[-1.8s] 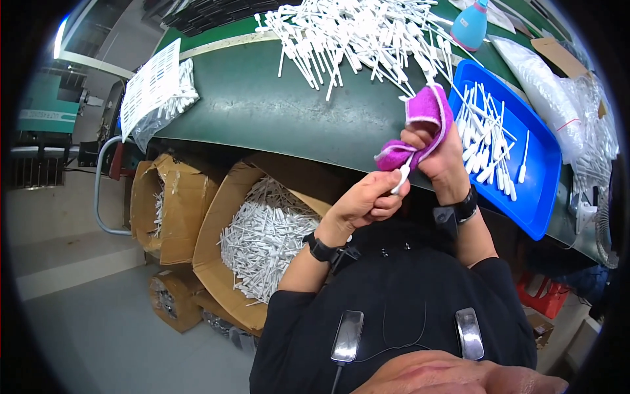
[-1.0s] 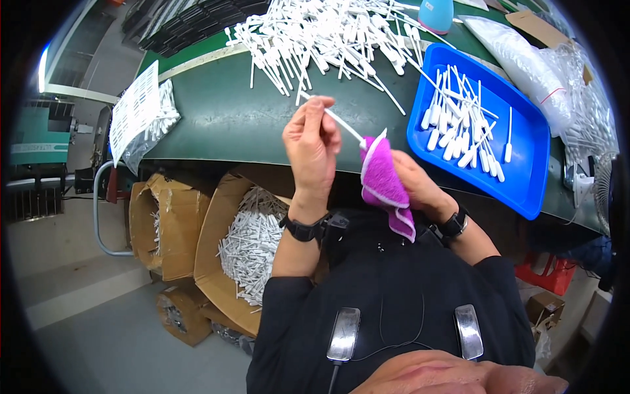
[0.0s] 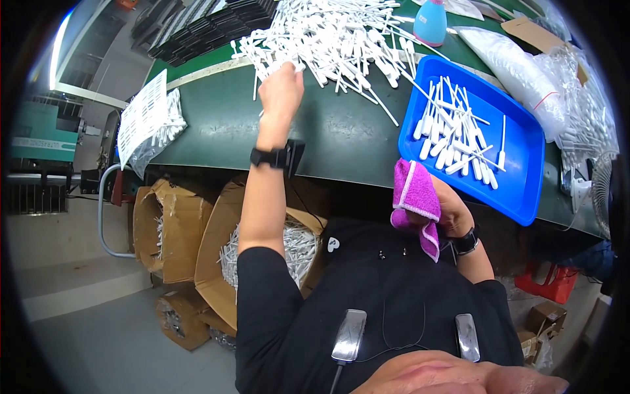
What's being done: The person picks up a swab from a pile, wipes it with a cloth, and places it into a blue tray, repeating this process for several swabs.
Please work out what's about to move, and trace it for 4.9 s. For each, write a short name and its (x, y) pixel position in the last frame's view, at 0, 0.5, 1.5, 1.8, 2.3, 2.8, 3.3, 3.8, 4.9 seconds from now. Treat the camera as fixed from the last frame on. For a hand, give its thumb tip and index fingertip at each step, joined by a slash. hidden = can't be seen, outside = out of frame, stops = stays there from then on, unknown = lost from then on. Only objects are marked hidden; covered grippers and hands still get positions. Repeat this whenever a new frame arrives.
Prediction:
purple cloth: (415, 202) (394, 187) (414, 141) (394, 152) (402, 198) (445, 216) (438, 188) (423, 174) (394, 181)
white swab: (298, 67) (301, 106) (379, 181) (395, 111) (373, 135) hidden hidden hidden hidden
white swab: hidden hidden hidden hidden hidden hidden (377, 73) (341, 94) (380, 129)
left hand: (303, 75)/(289, 72) (305, 133)/(304, 122) (377, 183)/(380, 199) (376, 168)/(375, 184) (354, 102)/(372, 113) (421, 77)/(422, 87) (365, 78)/(365, 71) (340, 100)/(348, 93) (370, 131)/(375, 151)
right hand: (413, 178)/(396, 171) (393, 159)/(382, 179) (421, 119)/(408, 128) (403, 134)/(385, 139) (398, 171)/(382, 178) (444, 201)/(429, 189) (443, 165)/(420, 175) (427, 151)/(412, 159) (398, 154)/(384, 158)

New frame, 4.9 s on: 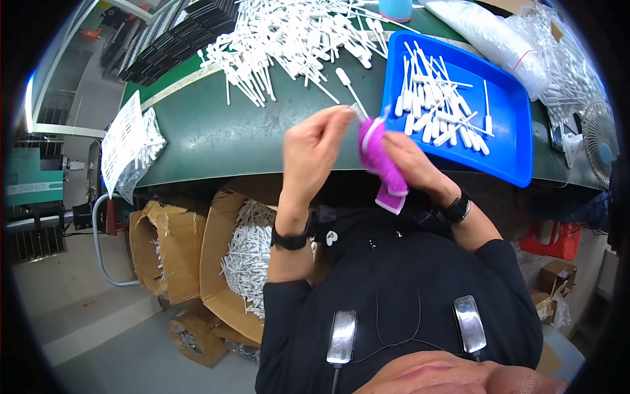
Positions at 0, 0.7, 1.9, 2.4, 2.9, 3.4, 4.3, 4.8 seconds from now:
purple cloth: (381, 163) (410, 176) (456, 160) (454, 131) (426, 144) (403, 148) (365, 118) (370, 178)
white swab: (357, 111) (387, 91) (396, 103) stops
white swab: (350, 91) (350, 91) (359, 93) (315, 74) (302, 115) (293, 119) (359, 163) (329, 137)
left hand: (347, 115)/(355, 135) (316, 58)/(334, 66) (342, 83)/(348, 78) (320, 82)/(314, 86) (319, 117)/(317, 105) (308, 129)/(302, 109) (356, 166)/(373, 172) (319, 118)/(340, 139)
right hand: (380, 135)/(366, 141) (405, 158)/(390, 170) (463, 117)/(428, 112) (462, 94)/(438, 83) (429, 108)/(396, 107) (402, 115)/(371, 121) (365, 98)/(350, 119) (355, 149)/(350, 170)

